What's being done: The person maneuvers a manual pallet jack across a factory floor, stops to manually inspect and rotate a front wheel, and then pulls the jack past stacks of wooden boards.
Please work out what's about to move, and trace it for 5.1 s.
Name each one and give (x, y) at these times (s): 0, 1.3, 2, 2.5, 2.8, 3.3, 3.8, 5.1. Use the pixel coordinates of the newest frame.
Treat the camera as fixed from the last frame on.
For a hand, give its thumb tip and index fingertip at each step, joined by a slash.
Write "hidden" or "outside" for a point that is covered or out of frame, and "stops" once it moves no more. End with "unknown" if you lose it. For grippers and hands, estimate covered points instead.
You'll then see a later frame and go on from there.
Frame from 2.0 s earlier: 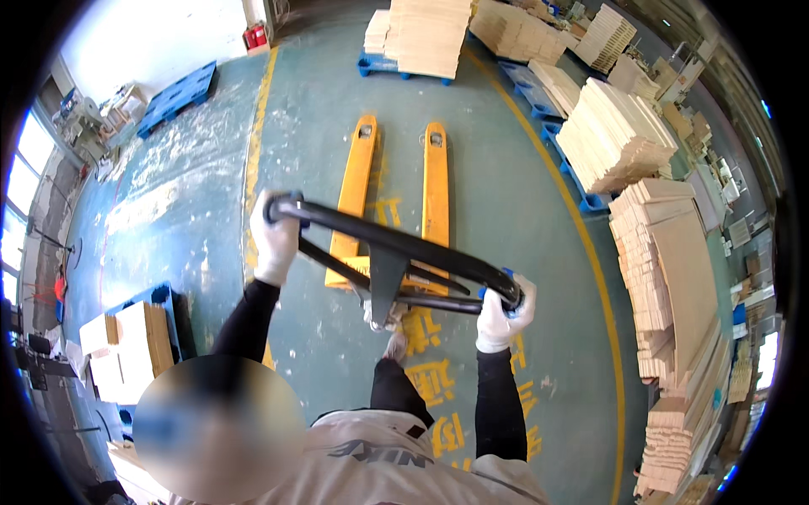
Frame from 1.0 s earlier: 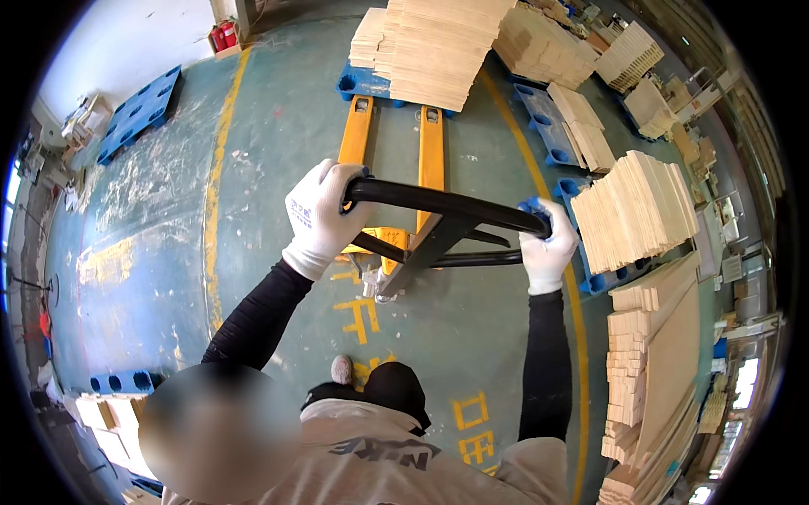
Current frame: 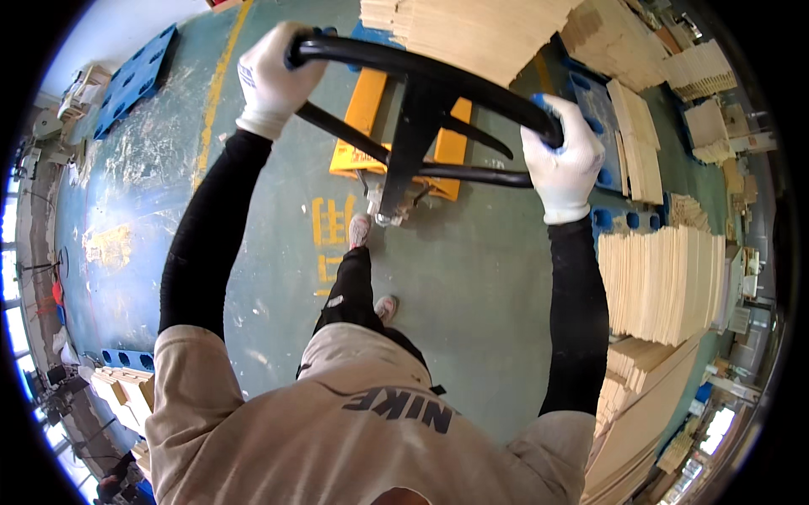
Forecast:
yellow pallet jack with black handle: (397, 162) (400, 143) (418, 54) outside (423, 6) (413, 37) (361, 70) (393, 9)
left hand: (317, 46)/(307, 32) (333, 45)/(318, 32) outside outside outside (320, 140)/(317, 130) (267, 192)/(265, 183) outside
right hand: (529, 120)/(539, 101) (539, 118)/(549, 96) outside outside outside (425, 179)/(438, 157) (335, 236)/(357, 226) outside

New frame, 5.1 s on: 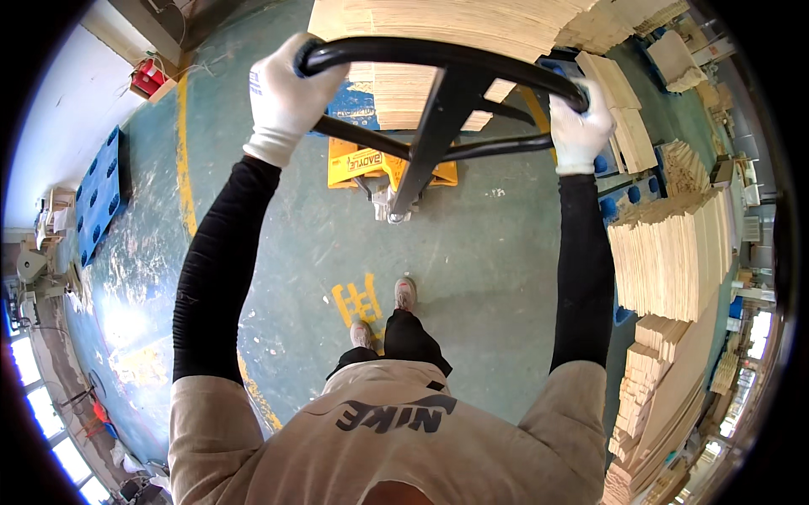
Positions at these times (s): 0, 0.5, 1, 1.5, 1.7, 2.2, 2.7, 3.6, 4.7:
yellow pallet jack with black handle: (392, 167) (411, 86) (419, 150) (418, 197) (429, 218) (422, 190) (419, 87) (394, 137) (387, 150)
left hand: (344, 59)/(325, 54) (344, 6)/(330, 2) (322, 110)/(308, 104) (478, 383)/(470, 372) (481, 389)/(471, 383) (341, 142)/(331, 130) (342, 71)/(332, 54) (345, 97)/(333, 84) (298, 196)/(280, 198)
right hand: (551, 87)/(568, 85) (527, 28)/(538, 20) (532, 116)/(539, 100) (577, 319)/(590, 311) (590, 309)/(604, 303) (569, 153)/(582, 129) (560, 84)/(575, 69) (552, 108)/(557, 100) (484, 259)/(515, 243)

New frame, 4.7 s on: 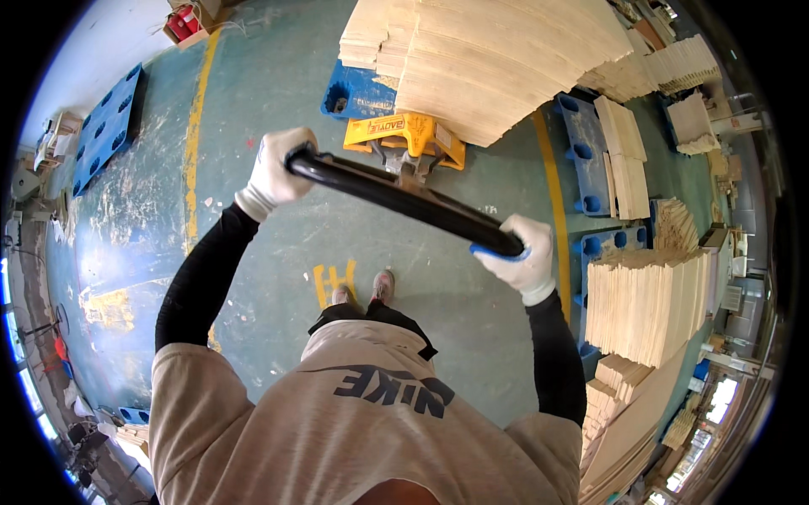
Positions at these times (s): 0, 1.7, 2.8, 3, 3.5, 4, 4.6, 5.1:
yellow pallet jack with black handle: (412, 139) (461, 169) (485, 150) (467, 153) (401, 185) (376, 191) (393, 190) (423, 160)
left hand: (322, 160)/(306, 158) (342, 103)/(331, 87) (386, 89)/(374, 76) (388, 112)/(378, 97) (308, 314)/(304, 308) (314, 239)/(316, 212) (336, 286)/(319, 269) (317, 184)/(303, 184)
right hand: (473, 250)/(502, 241) (494, 174)/(501, 156) (540, 150)/(539, 131) (537, 162)/(540, 149) (432, 350)/(445, 347) (531, 276)/(540, 275) (567, 273)/(550, 288) (554, 221)/(553, 228)

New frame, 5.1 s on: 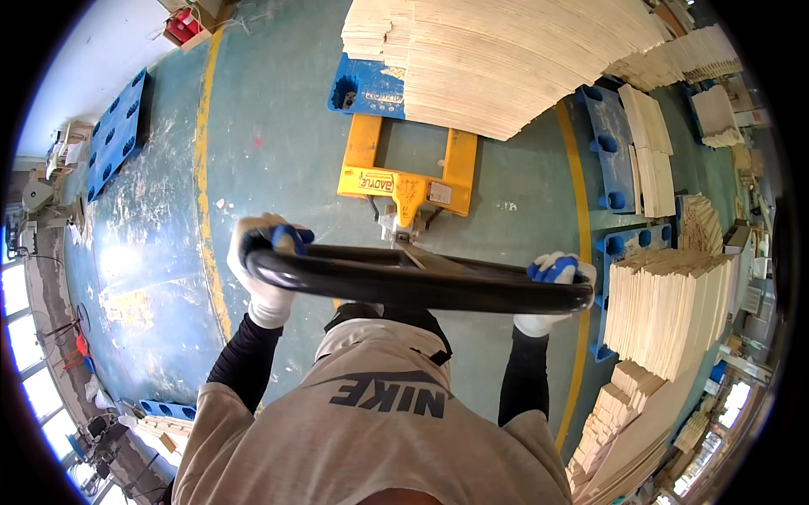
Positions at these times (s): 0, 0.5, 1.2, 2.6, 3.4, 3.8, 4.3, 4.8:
yellow pallet jack with black handle: (407, 194) (431, 150) (428, 56) (387, 247) (408, 252) (414, 267) (414, 246) (418, 223)
left hand: (290, 227)/(276, 228) (286, 121)/(281, 124) (333, 22)/(329, 19) (363, 349)/(351, 334) (366, 360)/(356, 354) (373, 342)/(364, 333) (370, 365)/(361, 352) (375, 379)/(367, 359)
right hand: (567, 260)/(566, 266) (562, 176)/(569, 178) (570, 90)/(574, 92) (412, 348)/(433, 330) (410, 379)/(431, 354) (415, 373)/(435, 341) (412, 385)/(416, 357) (406, 392)/(413, 363)

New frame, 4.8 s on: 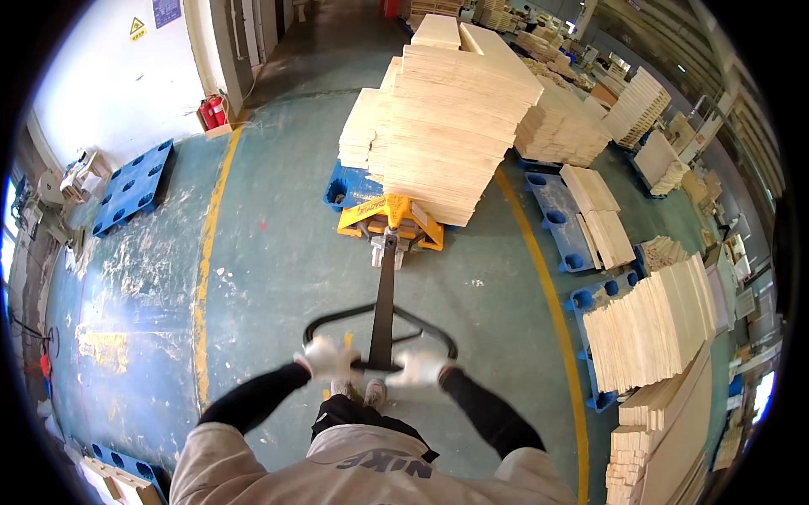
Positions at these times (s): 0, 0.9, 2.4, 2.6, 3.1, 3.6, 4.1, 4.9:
yellow pallet jack with black handle: (393, 220) (393, 218) (395, 220) (387, 220) (386, 223) (404, 237) (377, 247) (370, 273)
left hand: (359, 375)/(351, 361) (364, 374)/(352, 358) (377, 310)/(371, 290) (362, 346)/(348, 333) (366, 301)/(366, 277) (426, 290)/(426, 271) (355, 381)/(353, 374) (322, 436)/(319, 431)
right hand: (391, 381)/(396, 362) (397, 377)/(404, 358) (402, 319)/(419, 298) (382, 357)/(404, 341) (404, 311)/(421, 303) (443, 305)/(451, 297) (385, 391)/(391, 365) (349, 452)/(360, 436)

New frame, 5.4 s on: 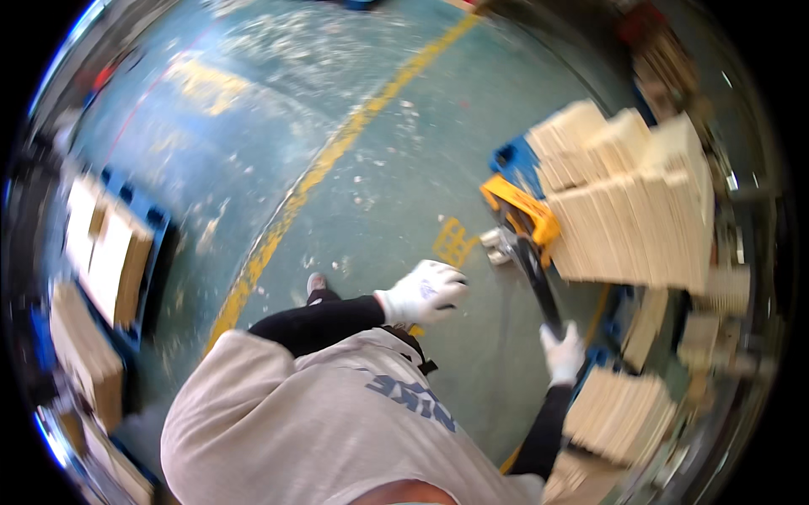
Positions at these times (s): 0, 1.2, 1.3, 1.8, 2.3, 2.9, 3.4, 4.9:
yellow pallet jack with black handle: (523, 222) (424, 210) stops
left hand: (452, 314)/(464, 296) (184, 170)/(183, 178) (179, 152)/(178, 160) (153, 83)/(152, 88) (139, 71)/(137, 77) (158, 97)/(155, 101) (164, 78)/(163, 79) (185, 38)/(184, 39)
right hand: (543, 329)/(563, 329) (316, 72)/(322, 74) (242, 69)/(247, 68) (228, 39)/(230, 42) (180, 15)/(183, 17) (203, 27)/(205, 29) (219, 35)/(222, 36) (217, 33)/(218, 35)

